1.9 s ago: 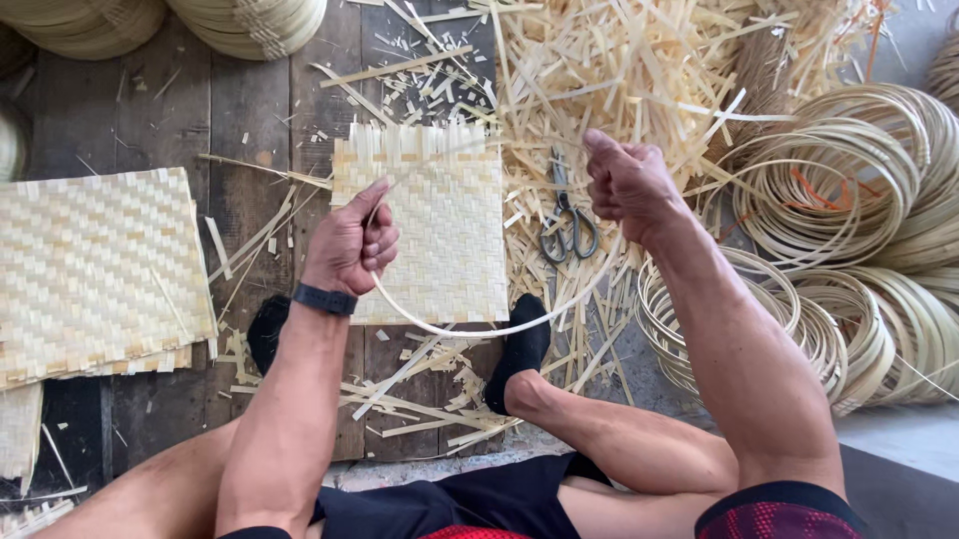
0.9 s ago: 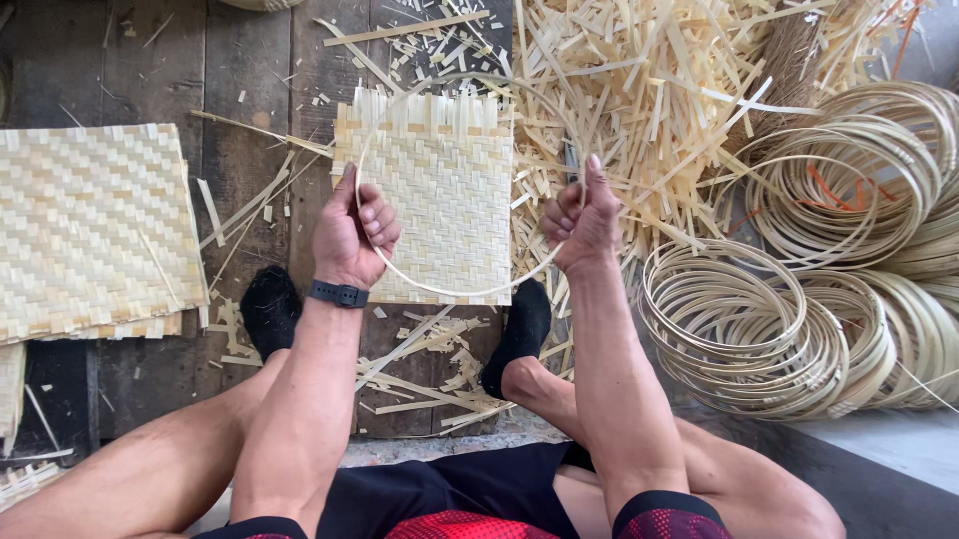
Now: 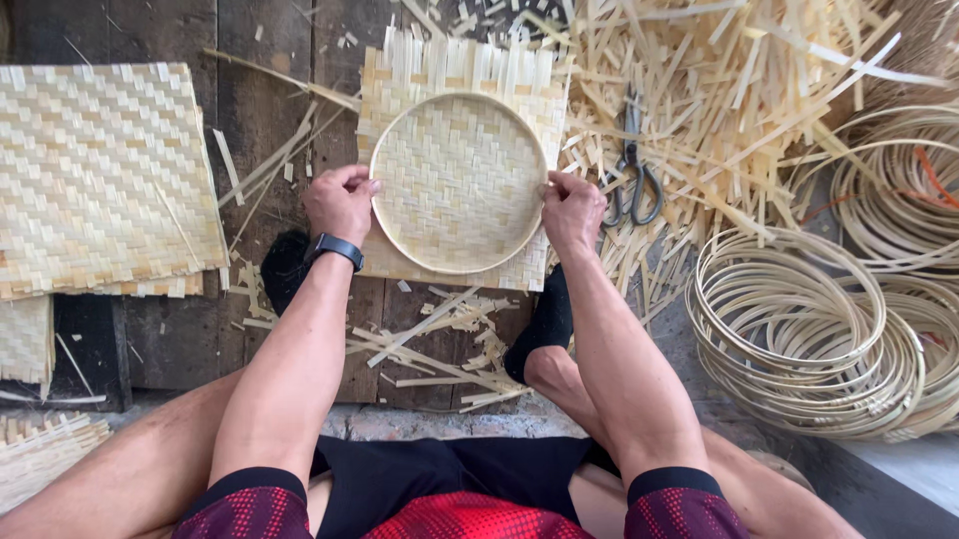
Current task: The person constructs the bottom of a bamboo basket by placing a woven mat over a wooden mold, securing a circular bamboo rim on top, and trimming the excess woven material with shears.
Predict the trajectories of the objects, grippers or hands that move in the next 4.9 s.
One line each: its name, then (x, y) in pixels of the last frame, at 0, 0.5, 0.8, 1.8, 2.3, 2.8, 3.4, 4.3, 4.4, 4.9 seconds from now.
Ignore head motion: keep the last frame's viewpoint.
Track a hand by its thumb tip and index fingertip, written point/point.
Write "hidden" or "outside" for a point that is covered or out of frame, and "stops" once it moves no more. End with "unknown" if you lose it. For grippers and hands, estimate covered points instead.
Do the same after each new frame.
thin bamboo hoop: (458, 183) (456, 182) (457, 180) (451, 182) (452, 166) (447, 177) (453, 181) (445, 193) (443, 198) (468, 205)
woven bamboo mat: (458, 168) (458, 168) (458, 168) (453, 166) (453, 159) (447, 173) (453, 181) (447, 185) (445, 190) (475, 202)
round wooden mold: hidden hidden hidden hidden hidden hidden hidden (447, 195) (445, 198) (471, 203)
metal shears: (631, 162) (631, 162) (631, 162) (631, 162) (631, 162) (631, 162) (631, 162) (617, 167) (617, 179) (645, 204)
left hand: (375, 183)/(362, 167) (375, 178)/(365, 170) (374, 176)/(366, 171) (459, 101)/(455, 81) (451, 78)/(455, 83) (465, 89)/(444, 104) (448, 95)/(407, 121) (445, 233)/(405, 185) (483, 218)/(407, 153) (496, 247)/(487, 153)
right hand: (546, 186)/(552, 171) (542, 190)/(549, 184) (543, 190)/(550, 183) (399, 264)/(402, 208) (467, 117)/(469, 90) (516, 95)/(516, 113) (627, 123)/(635, 137) (606, 215)/(639, 194) (604, 222)/(626, 207) (611, 233)/(611, 238)

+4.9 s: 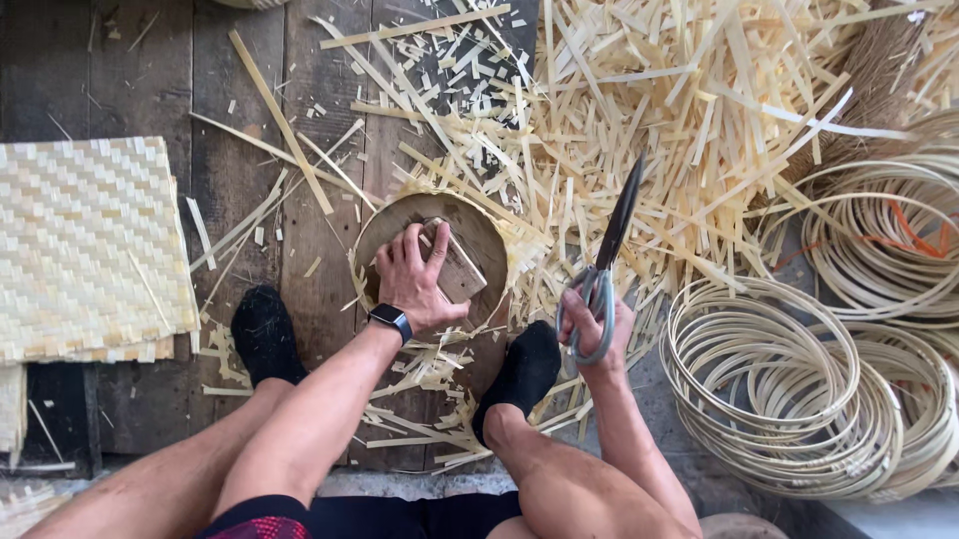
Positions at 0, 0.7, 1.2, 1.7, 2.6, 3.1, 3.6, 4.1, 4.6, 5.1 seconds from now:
thin bamboo hoop: (430, 268) (426, 267) (431, 271) (432, 274) (427, 277) (435, 273) (427, 281) (430, 280) (426, 287) (418, 285)
woven bamboo mat: (437, 265) (430, 264) (434, 274) (433, 277) (426, 280) (433, 275) (423, 282) (425, 279) (425, 283) (417, 278)
round wooden mold: (433, 266) (426, 266) (432, 271) (434, 272) (427, 276) (434, 275) (429, 281) (430, 279) (426, 286) (415, 282)
metal shears: (604, 266) (559, 286) (540, 260) (533, 247) (535, 249) (511, 236) (521, 241) (526, 247) (532, 255) (512, 249)
left hand: (463, 307)/(445, 219) (471, 292)/(418, 218) (472, 306)/(439, 221) (458, 320)/(456, 232) (478, 295)/(427, 229) (460, 325)/(465, 245) (441, 335)/(474, 266) (476, 316)/(447, 234) (447, 342)/(469, 264) (474, 327)/(496, 308)
right hand: (567, 298)/(570, 301) (548, 301)/(579, 295) (559, 272)/(575, 262) (543, 259)/(567, 242) (542, 263)/(572, 246) (530, 254)/(552, 232) (549, 249)/(551, 230) (547, 257)/(558, 247) (541, 262)/(564, 241) (526, 263)/(546, 228)

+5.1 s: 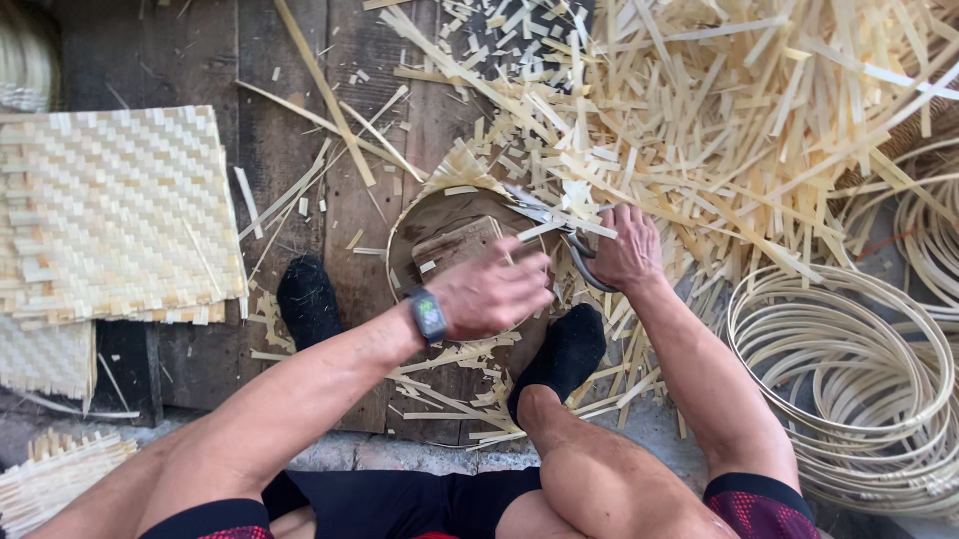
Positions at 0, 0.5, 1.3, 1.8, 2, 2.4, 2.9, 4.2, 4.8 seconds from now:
thin bamboo hoop: (468, 264) (481, 258) (476, 262) (472, 271) (475, 269) (472, 268) (475, 273) (482, 256) (483, 245)
round wooden mold: (465, 260) (481, 259) (476, 261) (471, 271) (474, 269) (469, 270) (468, 278) (479, 254) (479, 245)
metal shears: (566, 231) (592, 251) (596, 231) (586, 239) (559, 223) (614, 218) (688, 213) stops
left hand: (523, 311)/(547, 293) (537, 280)/(502, 205) (501, 309)/(510, 224) (479, 328)/(516, 260) (478, 328)/(515, 265) (470, 329)/(517, 273) (527, 211)/(517, 200) (403, 220)/(399, 227) (431, 296)/(438, 292)
right hand: (580, 246)/(604, 210) (594, 262)/(626, 249) (589, 247)/(623, 231) (592, 256)/(616, 230) (576, 245)/(598, 214) (629, 236)/(641, 240) (559, 272)/(565, 265) (555, 282)/(557, 278) (543, 289)/(537, 283)

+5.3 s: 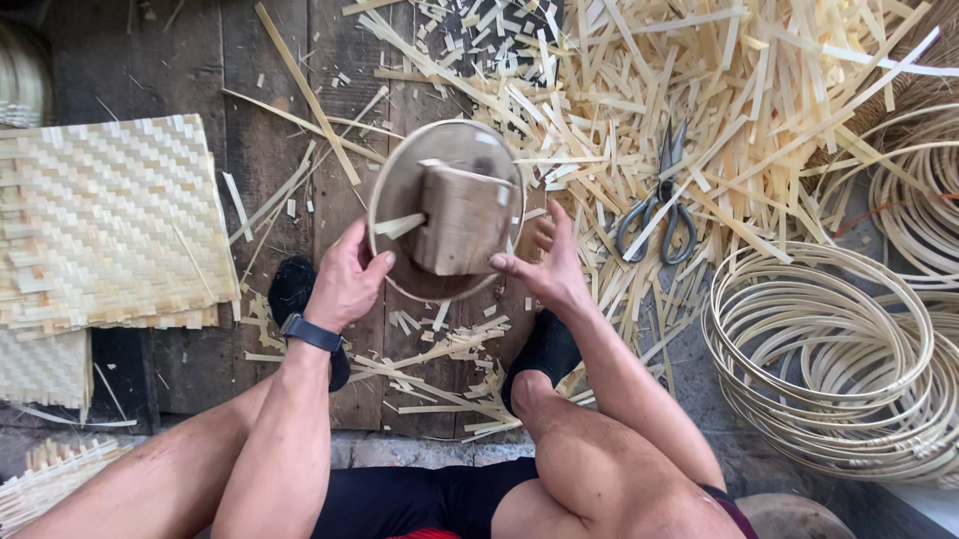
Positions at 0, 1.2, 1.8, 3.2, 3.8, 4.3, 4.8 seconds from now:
thin bamboo hoop: (445, 211) (342, 153) (450, 224) hidden hidden hidden hidden
woven bamboo mat: hidden (342, 153) (450, 224) hidden hidden hidden hidden
round wooden mold: (450, 214) (501, 239) hidden (477, 235) stops
woven bamboo mat: (114, 219) (114, 219) (114, 219) (114, 219) (114, 219) (114, 219) (99, 259)
left hand: (393, 257)/(394, 220) (224, 117)/(262, 139) (389, 146)/(393, 149) outside outside outside (229, 277)/(157, 266)
right hand: (495, 261)/(553, 206) (549, 261)/(526, 231) (531, 280)/(522, 277) (548, 282)/(550, 277) (549, 280)/(551, 275) (551, 283)/(553, 279) (558, 290)/(561, 286)

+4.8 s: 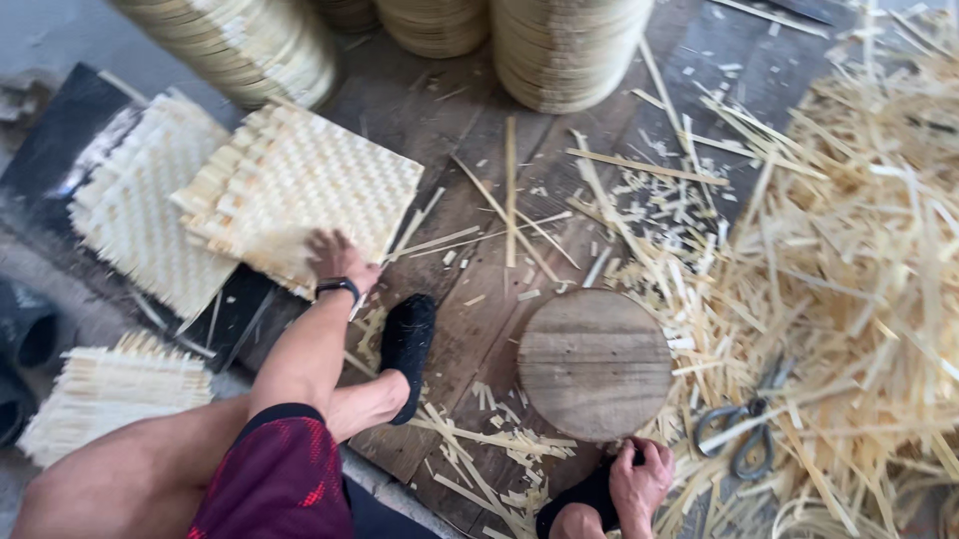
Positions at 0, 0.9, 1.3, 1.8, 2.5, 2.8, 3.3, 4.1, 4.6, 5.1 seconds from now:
woven bamboo mat: (312, 202) (427, 195) (612, 350) (607, 334) (606, 330) (600, 324) (614, 330) stops
thin bamboo hoop: hidden hidden hidden hidden hidden outside outside (687, 443) (661, 430) (665, 402)
left hand: (375, 267)/(335, 229) (437, 255)/(433, 259) (540, 402)/(558, 371) (538, 306)/(531, 298) (557, 407)/(547, 409) (552, 395)/(549, 395) (688, 455)/(687, 448) (643, 315)/(625, 342) (640, 299)/(627, 334) (589, 290)/(574, 321)
right hand: (629, 442)/(632, 440) (645, 419)/(647, 415) (664, 413)/(665, 407) (656, 400)/(653, 400) (755, 487)/(775, 488) outside outside (846, 447)/(819, 494) (832, 445)/(789, 462) (844, 441)/(815, 478)

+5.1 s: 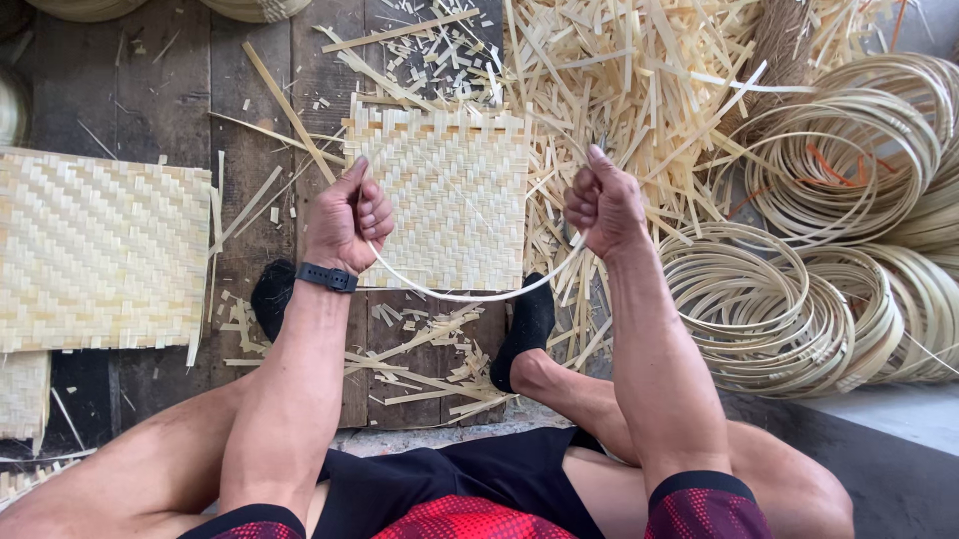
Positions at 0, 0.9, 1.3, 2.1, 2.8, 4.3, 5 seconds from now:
woven bamboo mat: (437, 196) (437, 196) (437, 196) (437, 196) (437, 196) (425, 181) (426, 182)
thin bamboo hoop: (472, 207) (455, 227) (425, 190) stops
left hand: (354, 156)/(362, 192) (355, 176)/(360, 204) (347, 179)/(343, 177) (355, 188)/(346, 187) (355, 190)/(347, 191) (419, 123)/(420, 120) (424, 123)/(426, 117)
right hand: (594, 146)/(593, 186) (543, 156)/(551, 192) (504, 186)/(509, 176) (501, 192)/(505, 187) (500, 194)/(507, 190) (387, 276)/(392, 207) (390, 283)/(391, 220)

